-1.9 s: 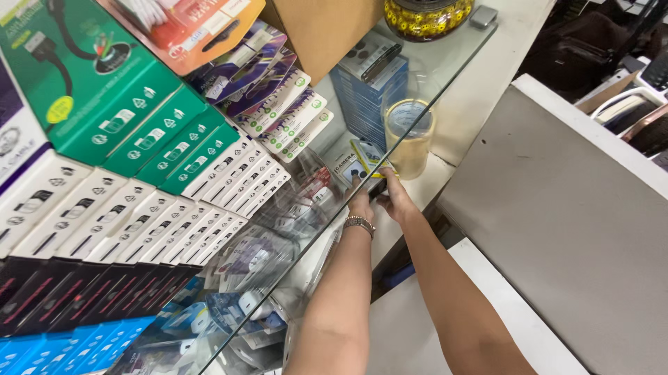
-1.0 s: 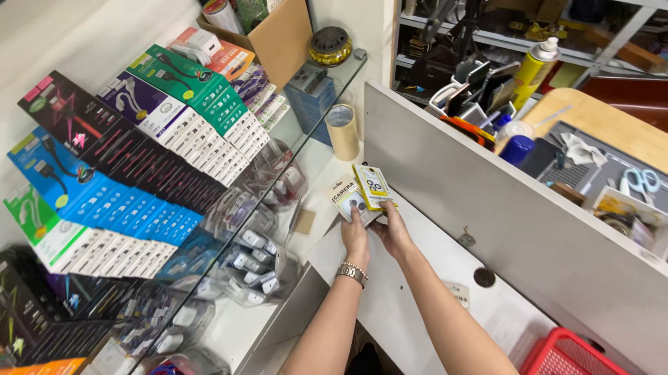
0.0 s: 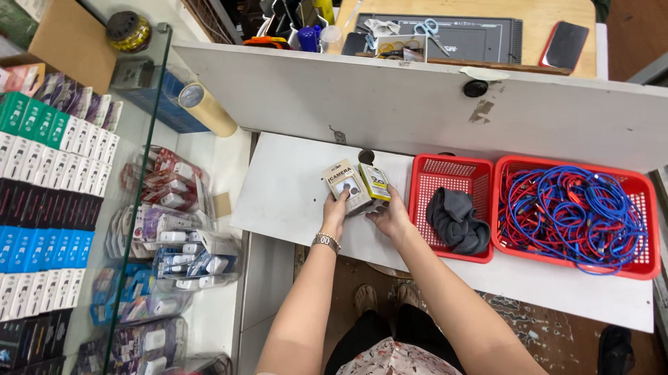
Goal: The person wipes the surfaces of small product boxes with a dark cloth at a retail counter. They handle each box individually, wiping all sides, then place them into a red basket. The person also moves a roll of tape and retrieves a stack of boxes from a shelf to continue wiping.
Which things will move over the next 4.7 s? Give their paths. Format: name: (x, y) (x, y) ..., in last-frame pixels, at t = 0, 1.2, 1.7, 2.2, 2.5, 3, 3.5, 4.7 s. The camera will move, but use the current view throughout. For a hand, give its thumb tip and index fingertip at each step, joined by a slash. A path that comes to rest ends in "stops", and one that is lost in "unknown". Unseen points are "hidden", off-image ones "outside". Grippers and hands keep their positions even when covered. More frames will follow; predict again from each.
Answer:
dark gray cloth: (456, 220) (395, 169) (379, 158) (398, 161) (412, 165) (416, 196) (385, 146) (381, 172)
beige camera lens protector box: (345, 185) (369, 162) (362, 168) (380, 180) (388, 181) (405, 172) hidden (349, 161)
left hand: (346, 190)/(343, 187) (382, 180)/(384, 170) (374, 182)/(377, 171) (379, 192)/(381, 178) (382, 190)/(384, 175) (391, 184)/(384, 158) (372, 163)/(382, 148) (338, 148)/(363, 143)
right hand: (390, 186)/(375, 190) (386, 202)/(398, 169) (379, 177)/(386, 158) (390, 151)/(404, 135) (414, 139)/(424, 131) (433, 149)/(402, 156) (386, 163)/(388, 143) (389, 193)/(388, 169)

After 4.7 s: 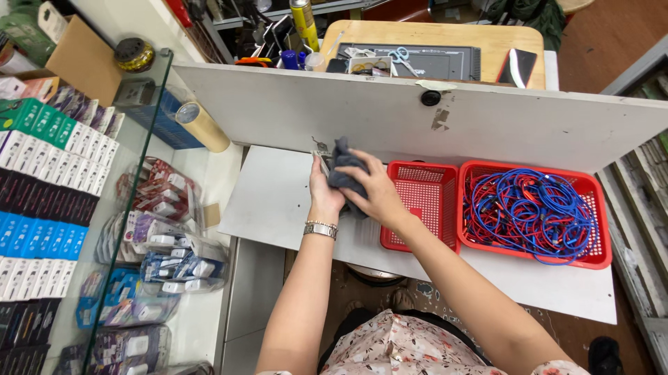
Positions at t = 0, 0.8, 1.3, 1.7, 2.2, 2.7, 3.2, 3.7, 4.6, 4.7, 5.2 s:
dark gray cloth: (348, 172) (473, 174) (358, 185) (345, 190) (343, 183) (314, 179) (323, 181) (299, 177) (309, 182) (299, 188) (279, 184)
beige camera lens protector box: (323, 165) (406, 200) stops
white and black camera lens protector box: (324, 184) (324, 184) (319, 176) (315, 182) (301, 182) (287, 191) (289, 186) (286, 182) (282, 177) (281, 183) (248, 209)
left hand: (314, 154)/(336, 149) (392, 175)/(375, 160) (341, 188)/(293, 173) (310, 184)/(315, 175) (300, 185)/(297, 173) (297, 198)/(297, 177) (299, 196)/(301, 173) (286, 183)/(291, 176) (276, 189)/(283, 181) (280, 192)/(289, 184) (236, 216)/(243, 208)
right hand: (353, 188)/(351, 167) (490, 152)/(495, 147) (366, 161)/(362, 155) (326, 180)/(334, 160) (342, 158)/(345, 145) (307, 177)/(304, 149) (321, 176)/(317, 147) (295, 187)/(293, 158) (308, 197)/(307, 173) (297, 214)/(292, 192) (269, 195)/(268, 169)

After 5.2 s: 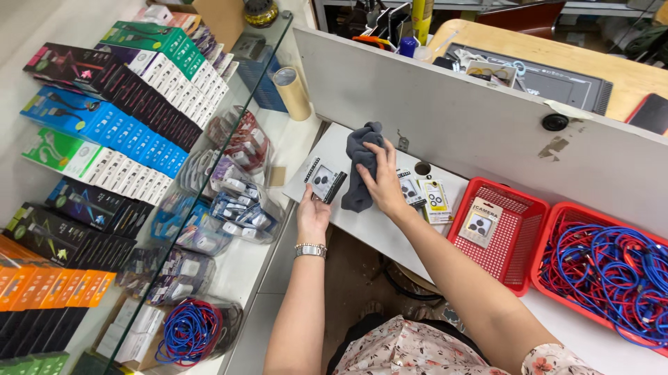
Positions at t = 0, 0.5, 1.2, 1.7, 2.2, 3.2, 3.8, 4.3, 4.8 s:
dark gray cloth: (362, 165) (358, 182) (358, 182) (358, 182) (363, 181) (357, 163) (362, 155) (362, 157) (337, 171)
white and black camera lens protector box: (323, 180) (386, 175) (476, 211) (479, 217) stops
white and black camera lens protector box: (409, 190) (409, 190) (409, 190) (385, 171) (325, 172) (345, 179) (351, 167) (348, 169) (320, 169)
left hand: (308, 184)/(316, 178) (371, 177)/(376, 171) (385, 200)/(379, 193) (380, 182)/(373, 182) (340, 189)/(325, 167) (362, 199)/(343, 163) (364, 190)/(340, 156) (358, 190)/(338, 155) (309, 153)/(330, 158)
right hand: (356, 171)/(363, 147) (402, 184)/(401, 175) (478, 201)/(482, 195) (401, 183)/(404, 177) (362, 222)/(357, 208) (350, 165)/(366, 152) (353, 148)/(370, 133) (353, 143)/(367, 130) (340, 169)/(344, 163)

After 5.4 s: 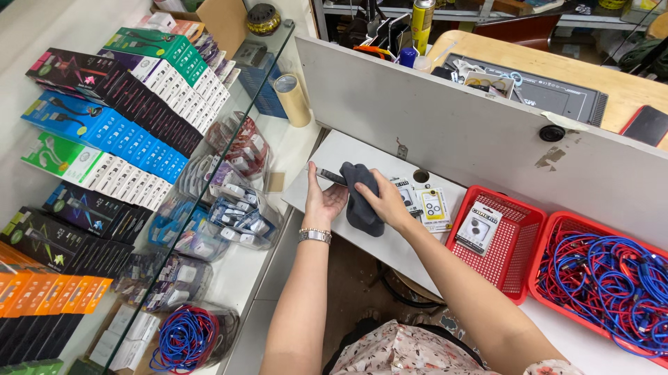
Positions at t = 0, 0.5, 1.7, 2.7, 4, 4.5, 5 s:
dark gray cloth: (360, 198) (355, 197) (359, 179) (351, 193) (362, 194) stops
white and black camera lens protector box: (333, 177) (334, 161) (345, 172) (321, 179) (477, 222) stops
white and black camera lens protector box: (404, 196) (404, 196) (404, 196) (404, 196) (404, 196) (403, 197) (368, 176)
left hand: (310, 163)/(341, 184) (317, 167)/(320, 156) (337, 171)/(346, 171) (295, 161)/(315, 157) (460, 218)/(461, 213) (391, 204)/(384, 197) (376, 185)/(356, 176)
right hand: (358, 184)/(364, 174) (362, 168)/(365, 166) (359, 156)/(364, 146) (349, 206)/(347, 189) (480, 234)/(498, 223) (418, 204)/(418, 197) (382, 198)/(383, 185)

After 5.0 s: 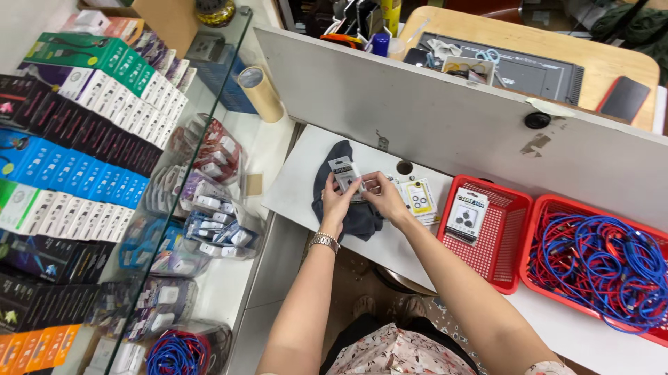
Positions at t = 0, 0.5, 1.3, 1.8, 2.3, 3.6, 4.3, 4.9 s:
dark gray cloth: (342, 193) (335, 186) (351, 205) (347, 213) (347, 210) (326, 203) (355, 209) (352, 223)
white and black camera lens protector box: (345, 175) (290, 191) (330, 196) (323, 196) (309, 193) (298, 177) (312, 187) (304, 188)
left hand: (355, 183)/(334, 173) (307, 206)/(285, 177) (344, 209)/(326, 172) (340, 205)/(315, 173) (333, 198)/(291, 175) (280, 169)/(287, 152) (281, 178)/(305, 163) (277, 178)/(292, 170)
right hand: (362, 195)/(362, 181) (334, 232)/(332, 222) (337, 158)/(340, 152) (330, 175)/(342, 173) (333, 179)/(332, 174) (313, 208)/(309, 195) (356, 180)/(350, 178) (341, 211)/(338, 203)

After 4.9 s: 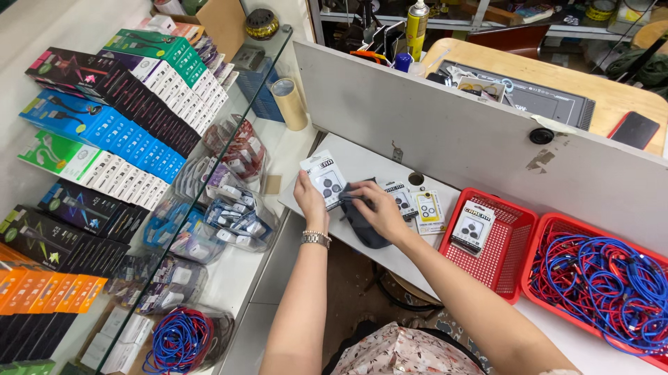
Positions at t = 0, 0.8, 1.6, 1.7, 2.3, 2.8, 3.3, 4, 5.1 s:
dark gray cloth: (364, 216) (363, 201) (362, 208) (361, 210) (361, 210) (365, 209) (356, 204) (356, 204) (369, 211)
white and black camera lens protector box: (326, 179) (339, 173) (330, 184) (328, 185) (338, 183) (346, 189) (390, 176) (479, 224) (479, 225)
white and black camera lens protector box: (399, 199) (399, 199) (399, 199) (399, 199) (399, 199) (399, 199) (399, 199) (399, 199) (346, 183)
left hand: (302, 171)/(315, 167) (333, 170)/(353, 170) (306, 179)/(329, 171) (308, 178)/(331, 171) (327, 174)/(347, 171) (345, 182)/(344, 166) (396, 182)/(373, 170) (461, 217)/(461, 200) (342, 187)/(340, 179)
right hand: (356, 203)/(354, 196) (351, 192)/(347, 171) (368, 189)/(359, 176) (356, 196)/(350, 184) (348, 186)/(348, 178) (361, 171)/(355, 163) (400, 195)/(405, 183) (486, 229)/(504, 216) (378, 200)/(369, 194)

